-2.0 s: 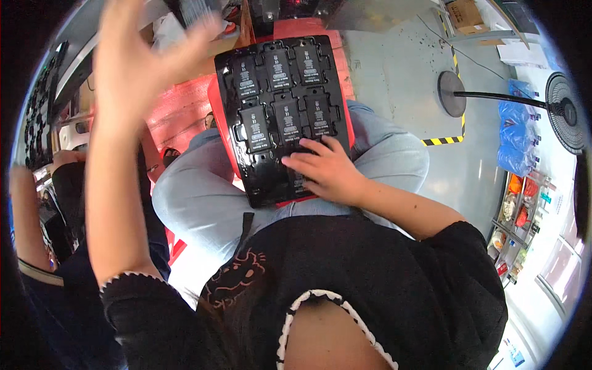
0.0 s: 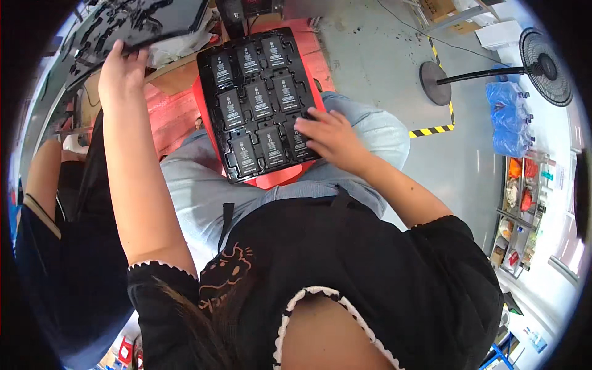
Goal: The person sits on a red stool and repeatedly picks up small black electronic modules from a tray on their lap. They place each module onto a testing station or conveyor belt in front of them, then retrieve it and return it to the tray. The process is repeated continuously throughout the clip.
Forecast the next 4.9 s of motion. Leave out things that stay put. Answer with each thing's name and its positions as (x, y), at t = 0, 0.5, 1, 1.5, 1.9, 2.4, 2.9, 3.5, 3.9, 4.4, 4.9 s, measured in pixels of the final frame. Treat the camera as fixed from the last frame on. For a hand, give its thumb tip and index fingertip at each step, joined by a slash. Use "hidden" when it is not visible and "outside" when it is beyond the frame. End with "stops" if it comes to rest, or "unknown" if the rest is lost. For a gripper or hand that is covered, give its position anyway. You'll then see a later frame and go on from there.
black molded plastic tray: (130, 28) (193, 104) (267, 101) (262, 100) stops
flat black battery module: hidden hidden hidden hidden hidden outside (243, 58) (252, 55) (245, 52) stops
flat black battery module: hidden hidden hidden hidden hidden (163, 17) (219, 66) (231, 70) (218, 61) stops
flat black battery module: hidden hidden hidden hidden hidden hidden hidden hidden hidden outside (214, 62)
left hand: (116, 43)/(123, 37) (118, 151)/(128, 133) (228, 122)/(217, 115) (202, 102)/(190, 88) unknown
right hand: (309, 150)/(296, 129) (301, 127)/(299, 112) (309, 96)/(315, 87) (313, 44)/(317, 33) unknown

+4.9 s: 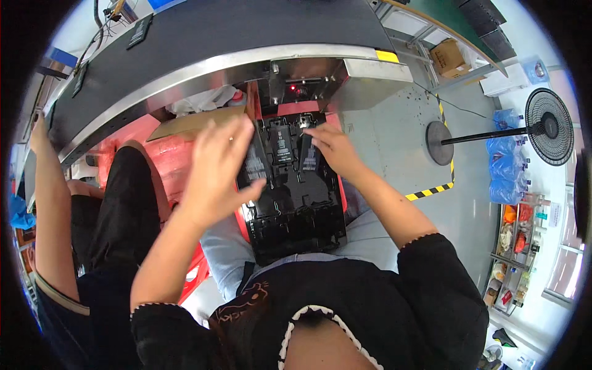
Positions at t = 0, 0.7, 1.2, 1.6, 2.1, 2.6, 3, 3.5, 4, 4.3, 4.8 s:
flat black battery module: (310, 153) (307, 140) stops
flat black battery module: (253, 159) (262, 197) stops
flat black battery module: (140, 31) outside outside outside (319, 185) stops
flat black battery module: (80, 80) (80, 80) (80, 80) (210, 2) (285, 158) (291, 193) stops
flat black battery module: hidden (64, 98) (64, 98) (64, 98) (64, 98) (64, 98) (64, 98) outside (297, 239) stops
flat black battery module: hidden hidden (79, 80) (79, 80) (79, 80) (79, 80) (79, 80) (144, 151) (230, 217) (268, 241) (276, 239)
left hand: (252, 180)/(250, 122) (263, 211)/(266, 176) (205, 123)/(206, 101) (195, 19)/outside (280, 162)/(298, 101) (298, 208)/(299, 177) (288, 195)/(290, 167) (175, 24)/outside (225, 101)/(225, 51) (271, 252)/(277, 217) (281, 254)/(282, 233)
right hand: (313, 143)/(305, 133) (314, 153)/(307, 138) outside outside (323, 176)/(314, 165) (322, 166)/(317, 141) (232, 5)/outside outside (301, 233)/(293, 217) (301, 228)/(298, 210) (240, 35)/(236, 15)

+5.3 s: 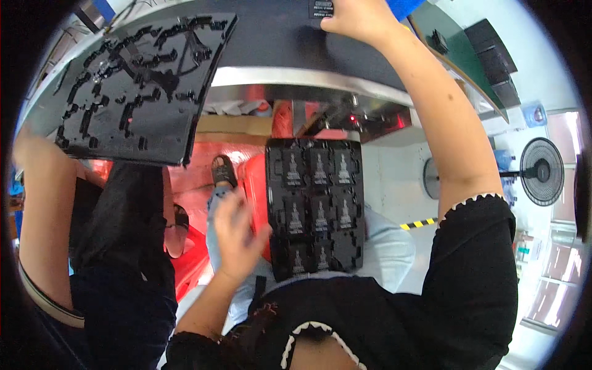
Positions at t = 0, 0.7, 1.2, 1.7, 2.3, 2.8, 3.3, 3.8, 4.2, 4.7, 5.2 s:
black molded plastic tray: (143, 91) (197, 73) (232, 228) (293, 238) (311, 199) (317, 207) stops
flat black battery module: (321, 7) (340, 245) (337, 246) hidden hidden hidden hidden hidden hidden hidden hidden
flat black battery module: hidden hidden hidden (437, 236) (437, 236) (437, 236) (343, 172) (329, 164) (318, 163) (318, 163) (326, 171)
flat black battery module: hidden hidden hidden (140, 138) (140, 138) (140, 138) (293, 47) (354, 33) (300, 166) stops
left hand: (263, 227)/(252, 200) (163, 111)/(176, 100) (172, 287)/(177, 265) (239, 256)/(237, 235) (272, 216)/(262, 202) (218, 70)/(216, 40) (239, 16)/outside (298, 40)/outside (290, 183)/(296, 143) (285, 175)/(293, 147) (258, 35)/outside
right hand: (328, 20)/outside (341, 259)/(338, 236) (335, 255)/(334, 236) (352, 228)/(343, 215) (349, 215)/(352, 204) (336, 33)/(339, 1) (347, 39)/outside (323, 179)/(320, 150) (355, 182)/(353, 168) (318, 169)/(317, 138) (388, 68)/(398, 20)

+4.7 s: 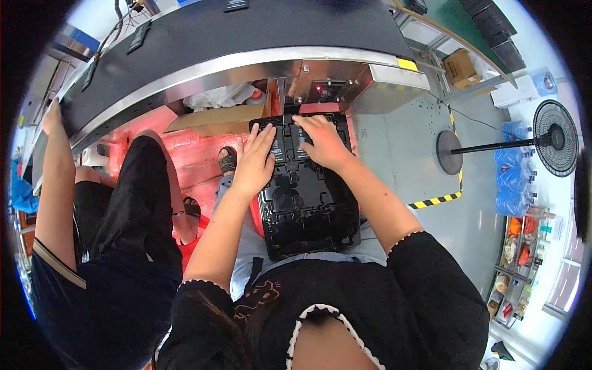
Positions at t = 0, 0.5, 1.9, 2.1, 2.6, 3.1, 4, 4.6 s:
flat black battery module: (139, 37) (139, 37) (282, 193) stops
flat black battery module: (90, 74) (90, 74) (90, 74) (90, 74) (90, 74) outside (334, 191) (334, 189)
flat black battery module: hidden (127, 50) (127, 50) (127, 50) (127, 50) (236, 0) (305, 193) (308, 193)
left hand: (270, 157)/(272, 128) (202, 38)/(197, 7) (278, 204)/(279, 175) (269, 194)/(256, 168) (258, 197)/(246, 177) (227, 8)/outside (302, 207)/(308, 174) (294, 175)/(311, 153)
right hand: (302, 146)/(296, 116) (328, 30)/outside (345, 172)/(351, 154) (348, 192)/(349, 183) (357, 209)/(360, 205) (360, 10)/outside (338, 194)/(328, 167) (307, 7)/outside

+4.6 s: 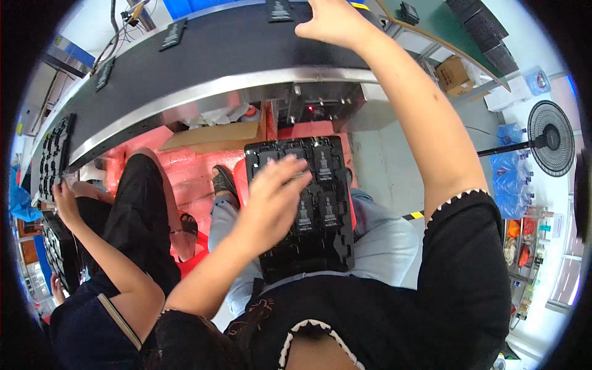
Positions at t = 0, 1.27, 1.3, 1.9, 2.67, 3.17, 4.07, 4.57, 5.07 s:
black molded plastic tray: (56, 155) (56, 155) (56, 155) (56, 155) (56, 155) (56, 155) (303, 217) (302, 208) (302, 204)
flat black battery module: (173, 34) (279, 257) (278, 257) (284, 255) (284, 255) (284, 255) hidden hidden hidden
flat black battery module: (105, 73) hidden hidden (277, 11) (336, 242) (332, 234) hidden hidden hidden
left hand: (290, 196)/(307, 174) (275, 273)/(281, 240) (276, 274)/(281, 242) (290, 266)/(294, 242) (279, 255)/(283, 238) (238, 95)/(250, 97) (252, 211)/(243, 197) (265, 219)/(250, 201) (201, 70)/(185, 40)
right hand: (301, 24)/outside (324, 232)/(313, 220) (327, 222)/(316, 212) (282, 5)/outside (339, 255)/(330, 218) (333, 255)/(331, 231) (334, 201)/(347, 192) (338, 202)/(341, 191) (334, 25)/outside

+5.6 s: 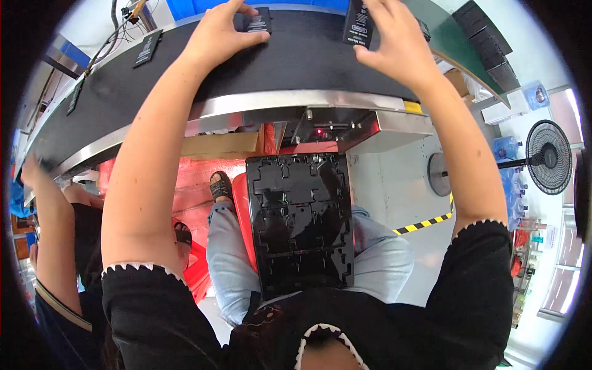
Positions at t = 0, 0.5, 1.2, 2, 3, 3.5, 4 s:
flat black battery module: (358, 23) (395, 160) (299, 182) stops
flat black battery module: (258, 21) (317, 23) (270, 185) stops
flat black battery module: (148, 48) (148, 48) (224, 38) (371, 65) (325, 183) stops
flat black battery module: (75, 95) (75, 95) (75, 95) (75, 95) (281, 224) (277, 228) (273, 233)
flat black battery module: hidden hidden (73, 125) (73, 125) (73, 125) (73, 125) (306, 20)
flat black battery module: hidden hidden hidden (121, 84) (121, 84) (121, 84) (183, 35)
left hand: (260, 41)/outside (314, 36)/outside (272, 206)/(268, 165) (265, 149)/(265, 119) (278, 248)/(290, 198) (283, 248)/(274, 218) (196, 54)/(191, 2)
right hand: (358, 46)/outside (385, 194)/(400, 132) (339, 148)/(338, 117) (376, 98)/(369, 34) (325, 202)/(321, 178) (320, 78)/(307, 36) (318, 39)/outside

